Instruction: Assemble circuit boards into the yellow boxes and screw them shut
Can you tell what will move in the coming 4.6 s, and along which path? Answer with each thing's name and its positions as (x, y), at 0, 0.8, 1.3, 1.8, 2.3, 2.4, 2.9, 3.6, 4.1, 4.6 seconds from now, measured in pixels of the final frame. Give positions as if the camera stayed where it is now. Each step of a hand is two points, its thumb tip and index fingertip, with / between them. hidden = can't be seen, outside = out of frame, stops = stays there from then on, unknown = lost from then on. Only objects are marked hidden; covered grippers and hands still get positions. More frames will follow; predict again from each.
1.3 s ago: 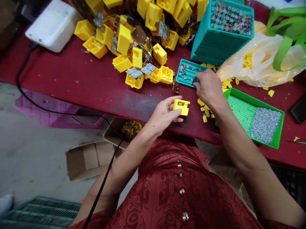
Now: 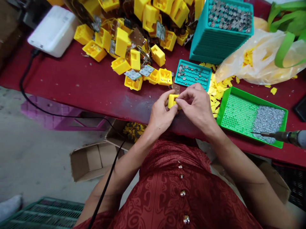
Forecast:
yellow plastic box: (174, 102) (165, 104) (173, 106) (175, 108) (179, 109) (179, 108) (180, 108) (183, 110) (187, 110) (189, 111)
left hand: (179, 105)/(177, 91) (168, 107)/(165, 94) (178, 111)/(176, 97) (180, 111)/(179, 101) (181, 110)/(179, 101) (183, 110)/(180, 101) (186, 111)/(182, 99) (187, 112)/(185, 102) (190, 113)/(189, 104) (193, 114)/(191, 104)
right hand: (178, 101)/(177, 100) (182, 112)/(180, 114) (176, 106)/(177, 107) (204, 92)/(201, 93) (200, 91)/(198, 93) (196, 93)/(193, 95) (183, 106)/(182, 107) (189, 103)/(197, 103) (198, 110)/(192, 111) (202, 110)/(197, 111)

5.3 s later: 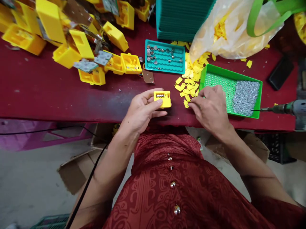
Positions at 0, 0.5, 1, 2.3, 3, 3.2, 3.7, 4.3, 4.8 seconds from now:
yellow plastic box: (162, 99) (159, 99) (161, 99) (163, 100) (165, 102) (168, 105) (175, 107) (176, 105) (180, 104)
grey electric screwdriver: (295, 108) (295, 108) (295, 108) (295, 108) (295, 108) (295, 108) (295, 108) outside outside
small yellow battery cover: hidden hidden (184, 86) (163, 97) (166, 99) (169, 101) (175, 105) (176, 102) (180, 101)
left hand: (166, 101)/(164, 91) (162, 101)/(159, 90) (169, 102)/(162, 90) (168, 102)/(166, 88) (166, 96)/(168, 91) (171, 102)/(171, 94) (180, 112)/(178, 99) (186, 109)/(176, 96) (190, 108)/(179, 96)
right hand: (191, 100)/(193, 103) (184, 92)/(181, 96) (190, 92)/(183, 94) (165, 97)/(168, 97) (171, 94)/(175, 92) (167, 101)/(169, 99) (174, 107)/(178, 104) outside (286, 68)/(276, 71)

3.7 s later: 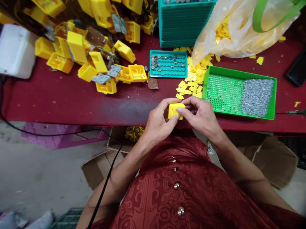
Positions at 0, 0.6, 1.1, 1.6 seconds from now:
yellow plastic box: (176, 111) (178, 109) (182, 108) (182, 107)
grey electric screwdriver: (299, 113) outside outside outside
small yellow battery cover: (177, 108) (178, 106) (182, 105) (182, 104)
left hand: (181, 115)/(180, 103) (187, 112)/(178, 100) (191, 111)/(181, 99) (192, 110)/(182, 99)

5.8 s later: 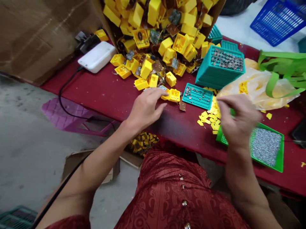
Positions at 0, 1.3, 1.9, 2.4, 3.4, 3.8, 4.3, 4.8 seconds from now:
yellow plastic box: (175, 95) (174, 117) (174, 128) (179, 132) (196, 132) (195, 135) (202, 145) (188, 141)
wired circuit board with grey pad: (183, 106) (184, 121) (183, 130) (187, 121) (196, 119) (197, 125) (199, 130) (199, 128)
left hand: (164, 104)/(169, 99) (181, 118)/(176, 110) (174, 116)/(173, 121) (175, 125)/(184, 128) (198, 137)/(197, 124) (204, 138)/(196, 129) (213, 151)/(207, 140) (199, 139)/(194, 135)
right hand: (208, 98)/(201, 100) (198, 127)/(192, 125) (193, 134)/(192, 136) (199, 109)/(196, 111) (197, 136)/(195, 137) (199, 141)/(200, 136) (199, 134)/(198, 123) (203, 131)/(203, 131)

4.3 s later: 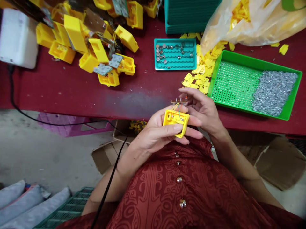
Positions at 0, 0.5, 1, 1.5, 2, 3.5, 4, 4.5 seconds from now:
yellow plastic box: (175, 123) (165, 121) (153, 120) (161, 120) (166, 121) (174, 122) (190, 113) (191, 111)
wired circuit board with grey pad: (180, 102) (174, 100) (158, 130) (164, 130) (167, 125) (174, 123) (190, 113) (191, 111)
grey electric screwdriver: (285, 115) (285, 115) (285, 115) (285, 115) (285, 115) (285, 115) outside hidden
left hand: (190, 126)/(187, 113) (174, 115)/(173, 110) (152, 122)/(160, 109) (164, 123)/(166, 109) (163, 128)/(170, 108) (179, 120)/(179, 107) (193, 114)/(195, 99) (200, 108)/(195, 99)
right hand: (181, 107)/(178, 93) (179, 102)/(180, 102) (166, 128)/(159, 133) (171, 128)/(170, 135) (175, 121)/(170, 125) (181, 117)/(178, 121) unknown

